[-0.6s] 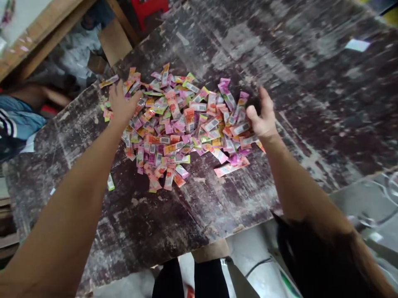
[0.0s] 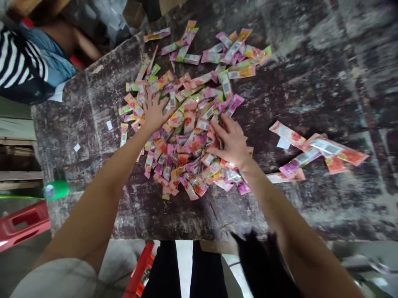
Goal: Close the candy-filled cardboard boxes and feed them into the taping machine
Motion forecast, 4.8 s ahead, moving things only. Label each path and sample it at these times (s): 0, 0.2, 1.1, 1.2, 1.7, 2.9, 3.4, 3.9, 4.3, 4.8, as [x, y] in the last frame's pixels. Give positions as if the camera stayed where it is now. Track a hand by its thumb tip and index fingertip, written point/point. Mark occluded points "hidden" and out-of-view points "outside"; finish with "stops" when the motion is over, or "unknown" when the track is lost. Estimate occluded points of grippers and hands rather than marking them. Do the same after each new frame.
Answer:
pile of colorful candy packets: [185, 137] [165, 162] [143, 189] [143, 189] [143, 189] [152, 185] [148, 182] [147, 180] [150, 181] [159, 168]
left hand: [174, 109]/[167, 102] [152, 137]/[147, 129] [137, 132]/[120, 113] [156, 120]/[143, 102] [146, 120]/[133, 111] [135, 115]/[128, 116] [140, 117]/[126, 113] [194, 144]/[187, 120] [180, 172]/[183, 156] [107, 226]/[98, 212]
right hand: [206, 150]/[212, 122] [180, 175]/[182, 148] [268, 145]/[293, 127] [205, 176]/[204, 153] [219, 58]/[231, 32] [168, 152]/[158, 145] [197, 169]/[188, 144] [251, 168]/[272, 150] [184, 190]/[195, 164] [191, 199]/[210, 179]

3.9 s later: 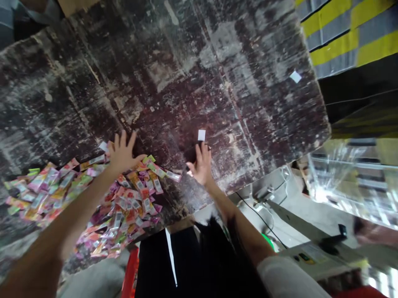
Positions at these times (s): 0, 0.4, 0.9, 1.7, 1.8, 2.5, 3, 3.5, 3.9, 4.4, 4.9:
open brown cardboard box: hidden [143, 235] [143, 235] hidden hidden [124, 265] stops
pile of colorful candy packets: [106, 199] [110, 198] [118, 181] [131, 163] [131, 163] [115, 184] [81, 222] [25, 278] [25, 278] [83, 196] [87, 177]
left hand: [143, 152]/[131, 131] [132, 183]/[133, 166] [66, 267]/[49, 259] unknown
right hand: [189, 161]/[199, 144] [142, 196]/[148, 169] [151, 201]/[162, 178] unknown

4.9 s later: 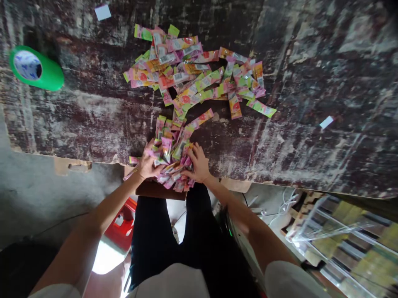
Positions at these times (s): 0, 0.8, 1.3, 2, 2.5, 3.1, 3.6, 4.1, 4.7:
pile of colorful candy packets: [193, 79] [193, 79] [191, 77] [167, 167] [165, 176] hidden hidden hidden hidden
left hand: [165, 165]/[163, 152] [162, 185]/[164, 185] unknown
right hand: [180, 171]/[185, 151] [183, 179]/[177, 176] [237, 85]/[255, 66] [176, 177]/[178, 162] [174, 189]/[173, 188] [232, 114]/[231, 115] [204, 48]/[209, 51] [182, 125]/[179, 126] [163, 167]/[160, 168]

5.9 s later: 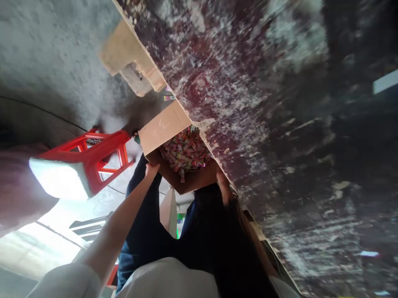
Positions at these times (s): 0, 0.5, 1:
open brown cardboard box: [182, 151] [186, 142] hidden
left hand: [159, 164]/[156, 161] [166, 171]/[164, 168] unknown

